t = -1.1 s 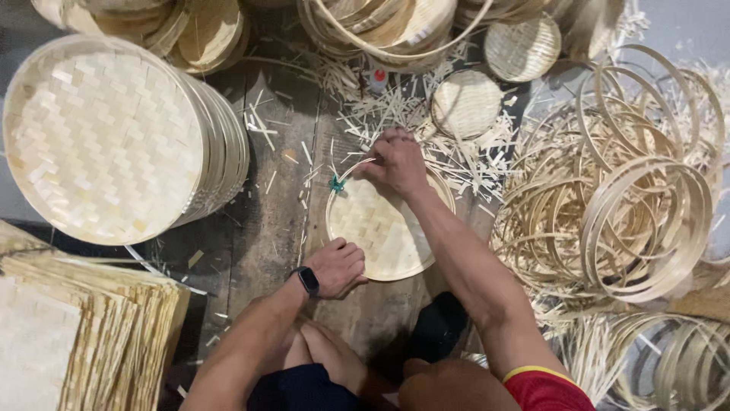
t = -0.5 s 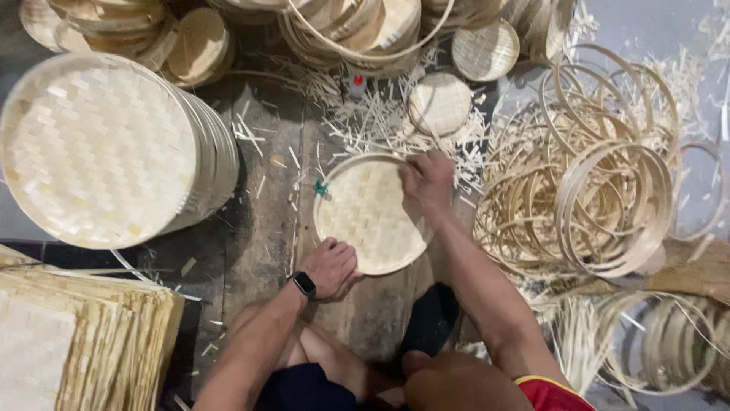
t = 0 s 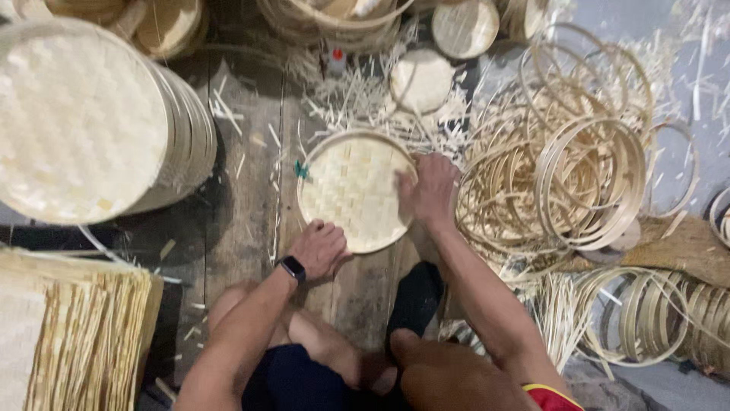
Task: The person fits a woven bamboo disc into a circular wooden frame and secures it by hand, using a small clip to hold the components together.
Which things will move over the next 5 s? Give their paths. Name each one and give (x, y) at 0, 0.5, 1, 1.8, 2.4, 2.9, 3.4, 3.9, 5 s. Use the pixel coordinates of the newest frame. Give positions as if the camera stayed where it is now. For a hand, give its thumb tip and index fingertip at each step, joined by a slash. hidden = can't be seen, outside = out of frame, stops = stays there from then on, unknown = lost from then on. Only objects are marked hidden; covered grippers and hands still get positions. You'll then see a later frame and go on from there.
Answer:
round woven bamboo tray with hoop rim and teal clip: (358, 192) (361, 188) (359, 191) (364, 190) (364, 181) (360, 180) (363, 180) (362, 176) (358, 174)
left hand: (349, 254)/(339, 249) (349, 257)/(349, 251) (352, 255)/(347, 251) (347, 253)/(344, 245) (346, 250)/(346, 244) (353, 244)/(348, 239) (337, 245)/(335, 238) (350, 244)/(348, 239) (349, 233)/(346, 233)
right hand: (408, 177)/(404, 178) (385, 255)/(380, 251) (379, 250)/(382, 240) (359, 254)/(364, 248) (377, 249)/(372, 242) (373, 241)/(373, 236) (372, 252)/(375, 245) (357, 243)/(366, 241) (383, 238)/(381, 234)

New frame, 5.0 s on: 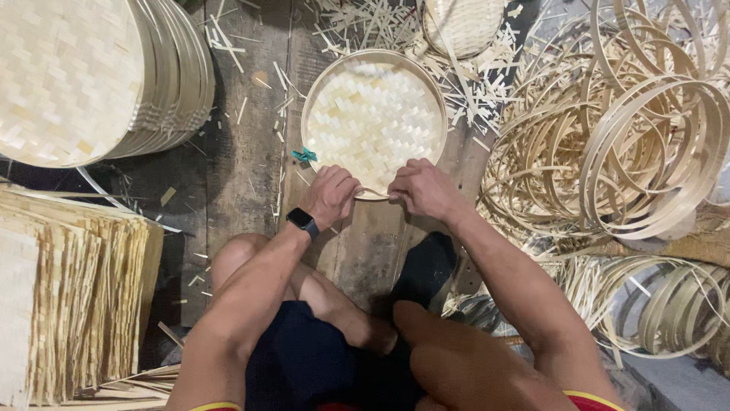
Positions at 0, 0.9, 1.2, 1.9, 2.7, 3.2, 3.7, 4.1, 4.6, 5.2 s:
round woven bamboo tray with hoop rim and teal clip: (374, 124) (375, 133) (377, 127) (375, 125) (369, 165) (365, 170) (353, 139) (354, 140) (345, 147) (348, 151)
left hand: (357, 190)/(354, 190) (340, 202)/(343, 193) (336, 187)/(341, 182) (343, 201)/(342, 194) (362, 207)/(353, 192) (347, 229)/(340, 221) (339, 204)/(330, 220) (347, 205)/(339, 216) (350, 210)/(350, 206) (343, 215)/(338, 217)
right hand: (394, 199)/(393, 195) (374, 202)/(366, 196) (375, 198)/(367, 192) (372, 207)/(378, 195) (384, 209)/(397, 191) (387, 233)/(393, 214) (380, 204)/(394, 212) (381, 203)/(397, 216) (388, 198)/(393, 198) (388, 209)/(400, 215)

